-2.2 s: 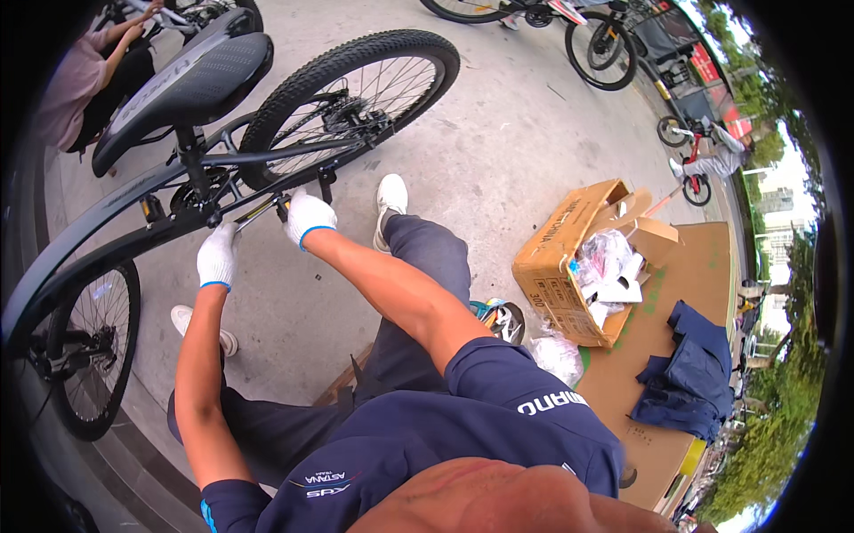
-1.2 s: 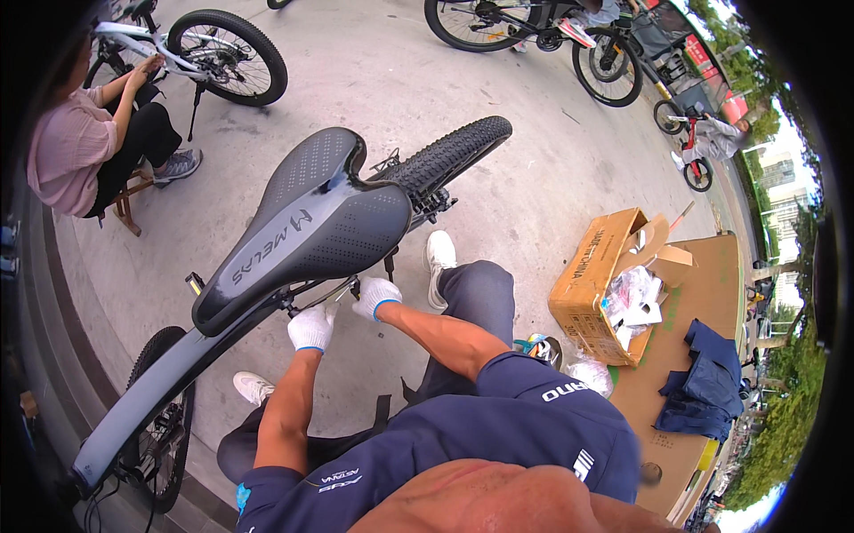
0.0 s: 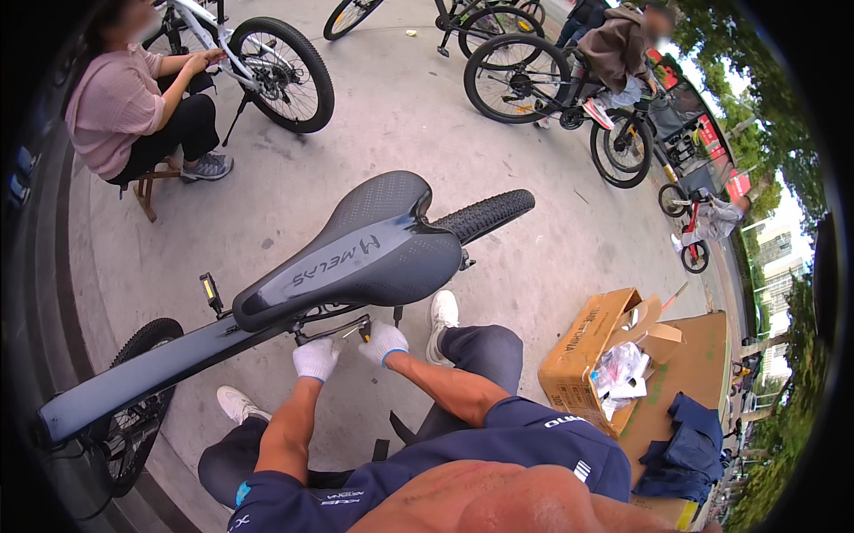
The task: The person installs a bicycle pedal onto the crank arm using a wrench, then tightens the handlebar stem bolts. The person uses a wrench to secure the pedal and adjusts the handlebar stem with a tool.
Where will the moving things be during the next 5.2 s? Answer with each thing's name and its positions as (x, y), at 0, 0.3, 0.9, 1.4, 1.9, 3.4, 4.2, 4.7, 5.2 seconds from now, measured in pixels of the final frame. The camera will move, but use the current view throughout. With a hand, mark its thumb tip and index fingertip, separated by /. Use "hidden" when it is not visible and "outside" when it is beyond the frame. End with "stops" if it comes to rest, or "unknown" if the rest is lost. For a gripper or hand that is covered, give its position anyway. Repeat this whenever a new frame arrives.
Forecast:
dark grey mountain bike: (267, 324) (260, 305) (254, 302) (246, 294) (280, 352) (273, 400) (276, 400) (272, 413) (310, 374)
silver open-end wrench: (343, 336) (336, 345) (278, 425) (156, 453) (90, 242) (180, 352) (293, 274) (182, 344) (292, 278)
left hand: (341, 343)/(327, 351) (334, 353)/(319, 364) (293, 445)/(297, 456) (189, 470)/(221, 467) (110, 287)/(126, 295) (173, 368)/(166, 365) (289, 282)/(281, 282) (175, 357)/(169, 357) (286, 281)/(276, 282)
right hand: (365, 343)/(374, 333) (357, 344)/(370, 332) (366, 318)/(369, 291) (414, 236)/(418, 209) (438, 280)/(442, 249) (461, 325)/(463, 284) (461, 343)/(465, 296) (460, 336)/(460, 291) (463, 343)/(464, 298)

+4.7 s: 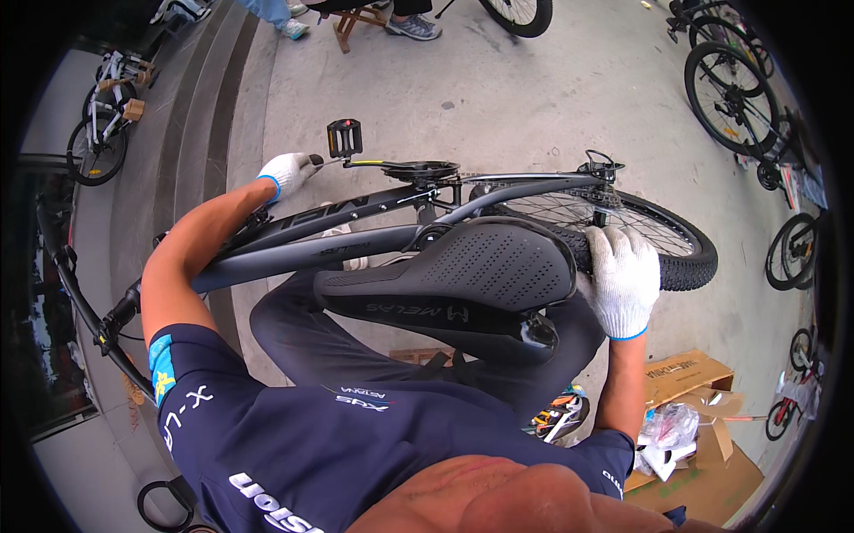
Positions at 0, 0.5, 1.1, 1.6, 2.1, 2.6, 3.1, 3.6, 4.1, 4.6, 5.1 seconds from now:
dark grey mountain bike: (374, 237) (426, 217) (393, 226) (397, 229) (393, 232) (397, 231) (398, 229) (394, 232) (416, 229) stops
silver open-end wrench: (327, 161) (456, 150) (312, 171) (418, 146) (368, 173) (338, 159) (452, 150) (323, 176) (446, 151) (455, 156) (452, 157)
left hand: (314, 168)/(309, 168) (449, 149)/(439, 147) (298, 175)/(293, 175) (416, 147)/(406, 146) (356, 173)/(353, 171) (331, 162)/(321, 162) (446, 151)/(436, 149) (310, 177)/(306, 177) (451, 151)/(436, 150) (453, 157)/(440, 157) (454, 160)/(442, 160)
right hand: (572, 271)/(595, 228) (572, 278)/(595, 236) (575, 282)/(594, 240) (575, 294)/(599, 248) (575, 287)/(600, 244) (575, 291)/(597, 248) (570, 290)/(594, 245) (575, 287)/(599, 244) (579, 292)/(606, 248) (573, 271)/(594, 230) (570, 251)/(582, 220)

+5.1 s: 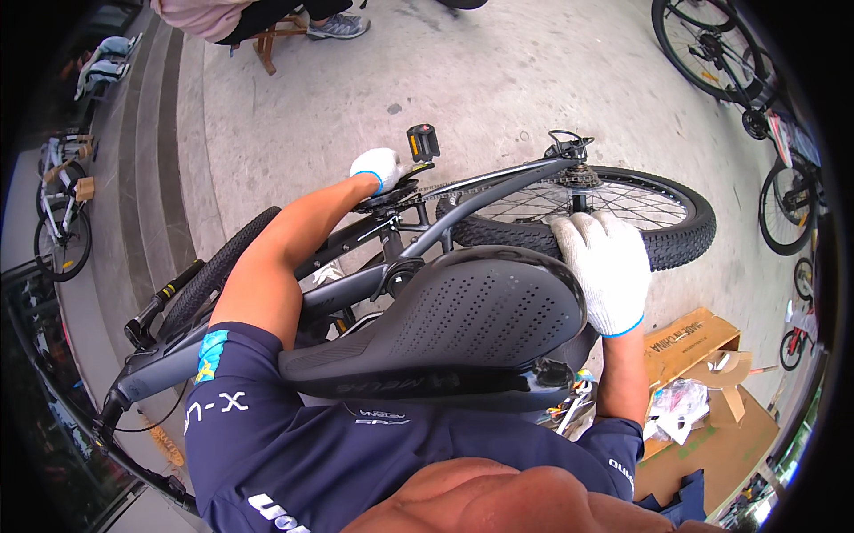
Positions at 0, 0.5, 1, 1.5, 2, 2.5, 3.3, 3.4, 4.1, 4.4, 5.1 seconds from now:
dark grey mountain bike: (367, 273) (364, 273) (366, 246) (372, 199) (368, 199) (376, 174) (378, 247) (344, 252) (357, 168) (276, 182) (325, 186)
silver open-end wrench: (404, 165) (411, 176) (406, 188) (402, 199) (405, 197) (404, 200) (367, 114) (360, 95) (213, 85) (333, 276) (638, 311)
left hand: (407, 169)/(394, 171) (412, 175)/(398, 177) (407, 184)/(402, 191) (395, 184)/(386, 198) (396, 179)/(386, 197) (396, 180)/(386, 197) (352, 110)/(321, 127) (348, 90)/(315, 104) (230, 106)/(225, 105) (357, 311)/(372, 291) (430, 356)/(440, 337)
right hand: (554, 258)/(562, 220) (550, 261)/(561, 213) (572, 288)/(585, 225) (569, 288)/(585, 234) (569, 287)/(586, 236) (571, 281)/(589, 231) (574, 254)/(587, 198) (574, 247)/(589, 191) (563, 162)/(579, 119) (494, 258)/(506, 217) (609, 341)/(594, 330)

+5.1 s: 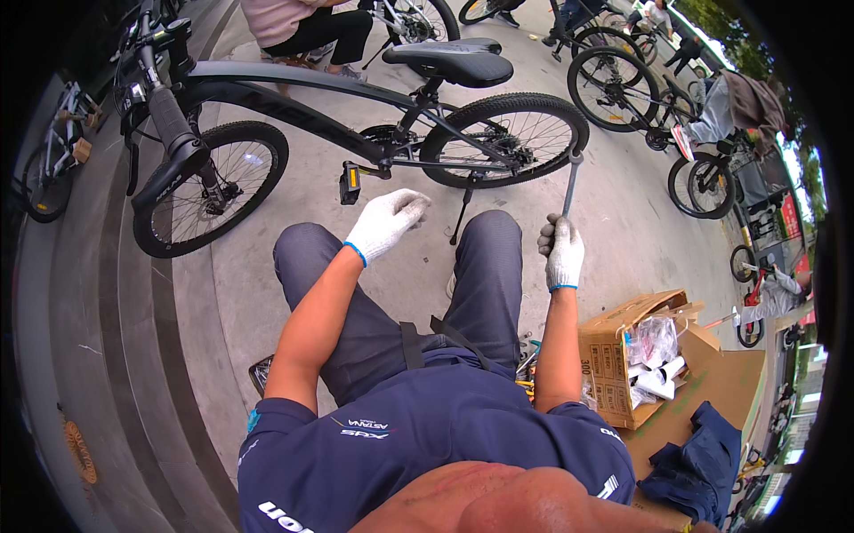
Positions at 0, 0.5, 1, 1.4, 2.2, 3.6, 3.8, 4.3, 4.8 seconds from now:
silver open-end wrench: (570, 191) hidden hidden hidden hidden hidden hidden (461, 345) (461, 345)
metal hex keys: hidden hidden hidden hidden hidden hidden (489, 329) (485, 318) (518, 310)
left hand: (422, 205)/(426, 205) (425, 227)/(424, 223) (428, 231)/(428, 226) (422, 234)/(422, 230) (401, 237)/(402, 231) (389, 258)/(387, 245) (362, 220)/(365, 213) (309, 178)/(310, 184) (337, 204)/(332, 212)
right hand: (557, 222)/(544, 222) (492, 326)/(490, 334) (519, 136)/(535, 117) (411, 63)/(423, 42) (494, 26)/(502, 9) (522, 271)/(518, 272) (484, 355)/(480, 358) (491, 323)/(494, 323) (510, 314)/(516, 316)

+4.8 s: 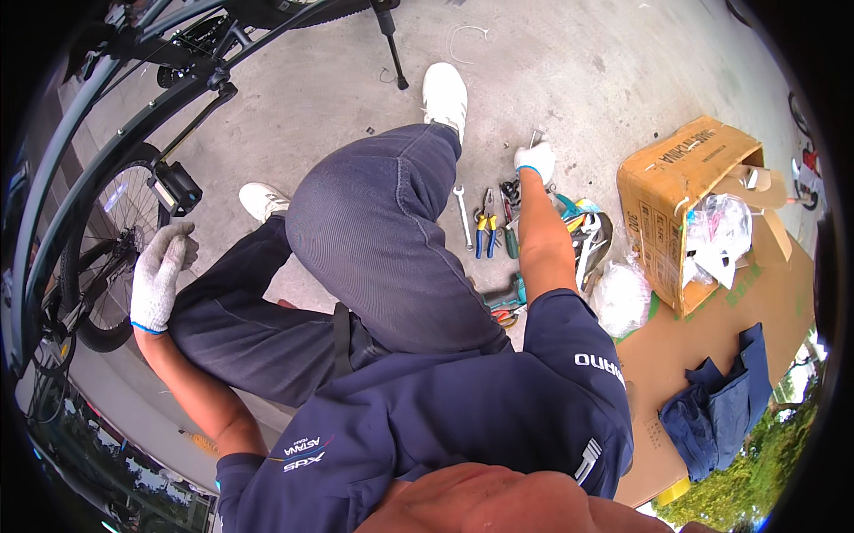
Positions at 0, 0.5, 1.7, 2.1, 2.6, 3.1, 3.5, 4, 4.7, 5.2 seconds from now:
dark grey mountain bike: (140, 93) (140, 93) (140, 93) (140, 93) (140, 93) hidden (32, 240) (27, 265) (30, 281) (33, 280)
metal hex keys: (535, 139) (513, 146) (218, 128) (220, 149) (299, 96) hidden hidden hidden hidden hidden
left hand: (180, 237)/(190, 229) (199, 233)/(202, 219) (256, 198)/(254, 175) (227, 181)/(249, 181) (236, 141)/(257, 144) (86, 452)/(102, 456) (73, 409)/(101, 406) (85, 456)/(97, 447) (102, 468)/(107, 466) (103, 479)/(111, 486)
right hand: (525, 147)/(535, 147) (518, 132)/(519, 133) (235, 144)/(241, 122) (228, 155)/(235, 152) (281, 84)/(295, 95) unknown

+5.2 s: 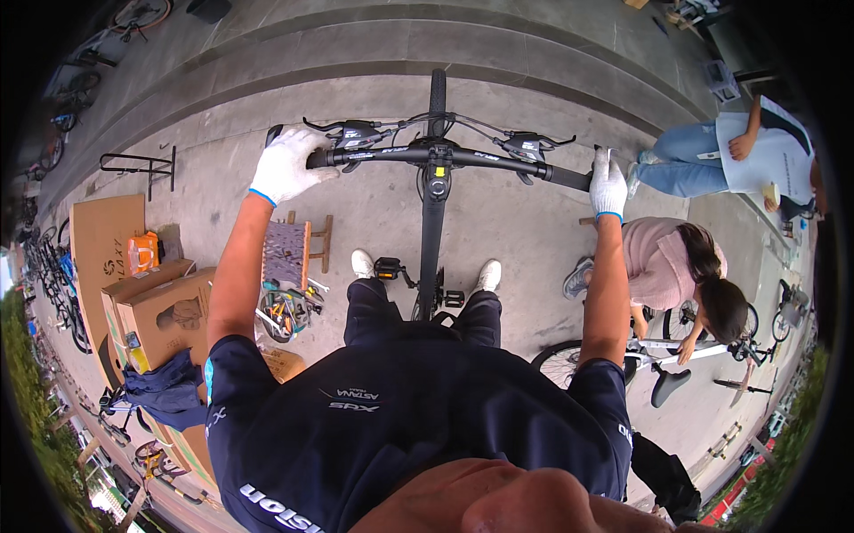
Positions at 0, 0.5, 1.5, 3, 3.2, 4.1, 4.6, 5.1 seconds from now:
left hand: (326, 163)/(321, 139) (282, 115)/(281, 130) (276, 112)/(286, 130) (284, 109)/(291, 134) stops

